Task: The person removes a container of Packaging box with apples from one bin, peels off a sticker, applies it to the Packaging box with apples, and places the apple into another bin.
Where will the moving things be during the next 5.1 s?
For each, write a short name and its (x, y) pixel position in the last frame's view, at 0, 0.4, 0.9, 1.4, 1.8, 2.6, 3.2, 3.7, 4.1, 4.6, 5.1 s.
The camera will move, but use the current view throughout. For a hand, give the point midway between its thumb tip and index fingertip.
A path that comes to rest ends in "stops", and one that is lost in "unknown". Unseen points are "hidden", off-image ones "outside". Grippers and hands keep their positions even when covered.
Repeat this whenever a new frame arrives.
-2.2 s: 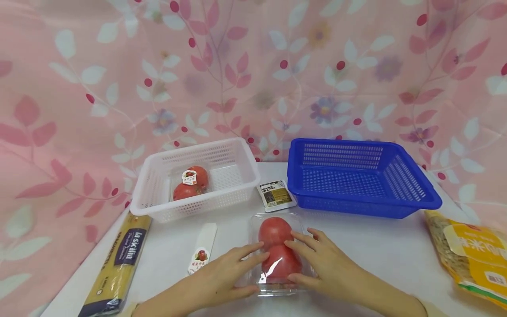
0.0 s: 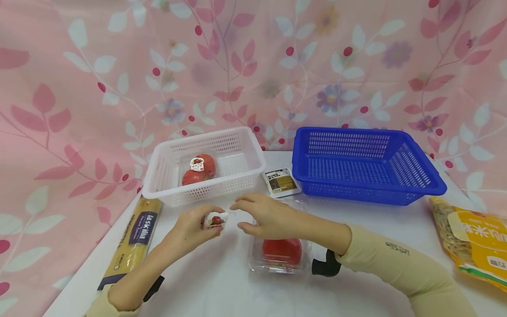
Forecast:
printed fruit label sticker: (215, 221) (231, 210) (266, 218) (277, 219) (276, 213) (278, 221) (283, 216) (284, 217) (282, 219) stops
white sticker backing strip: (216, 217) (229, 205) (261, 202) (275, 199) (266, 201) (251, 203) (225, 219) (207, 226) stops
left hand: (220, 223) (237, 210) (270, 206) (284, 209) (275, 214) (253, 215) (227, 220) (209, 226) (220, 222) (264, 235) (275, 234)
right hand: (232, 220) (236, 210) (265, 208) (279, 214) (281, 215) (282, 223) (288, 209) (287, 208) (283, 211) (281, 214) (281, 216)

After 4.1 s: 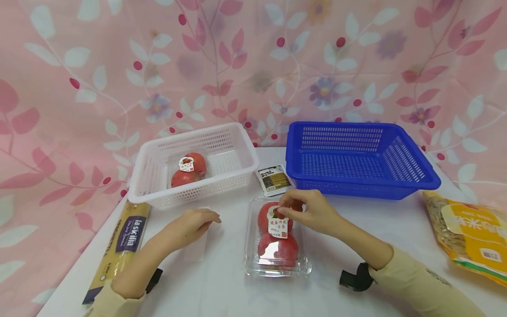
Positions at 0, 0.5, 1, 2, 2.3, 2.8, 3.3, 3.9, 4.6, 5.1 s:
clear plastic box of red fruit: (276, 236) (276, 236) (276, 236) (276, 236) (276, 236) (276, 236) (276, 236) (276, 236) (272, 233) (254, 195)
printed fruit label sticker: (278, 223) (276, 225) (277, 226) (274, 225) (278, 227) (278, 227) (278, 227) (278, 227) (273, 221) (252, 187)
left hand: (213, 225) (259, 239) (270, 237) (269, 246) (269, 249) (268, 251) (274, 255) (274, 252) (269, 252) (259, 220)
right hand: (278, 213) (276, 216) (277, 217) (274, 223) (275, 227) (280, 229) (282, 244) (280, 247) (276, 242) (256, 209)

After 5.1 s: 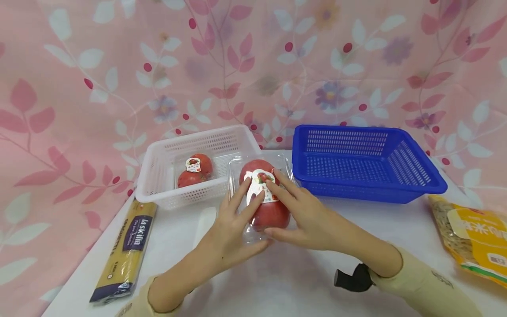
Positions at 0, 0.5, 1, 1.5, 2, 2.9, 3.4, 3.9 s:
clear plastic box of red fruit: (262, 195) (250, 160) (236, 156) (231, 151) (232, 160) (228, 162) stops
printed fruit label sticker: (261, 187) (249, 148) (234, 140) (229, 135) (228, 147) (227, 153) stops
left hand: (267, 220) (250, 175) (233, 158) (228, 153) (228, 162) (224, 166) stops
right hand: (265, 209) (247, 163) (231, 150) (226, 146) (227, 155) (226, 163) stops

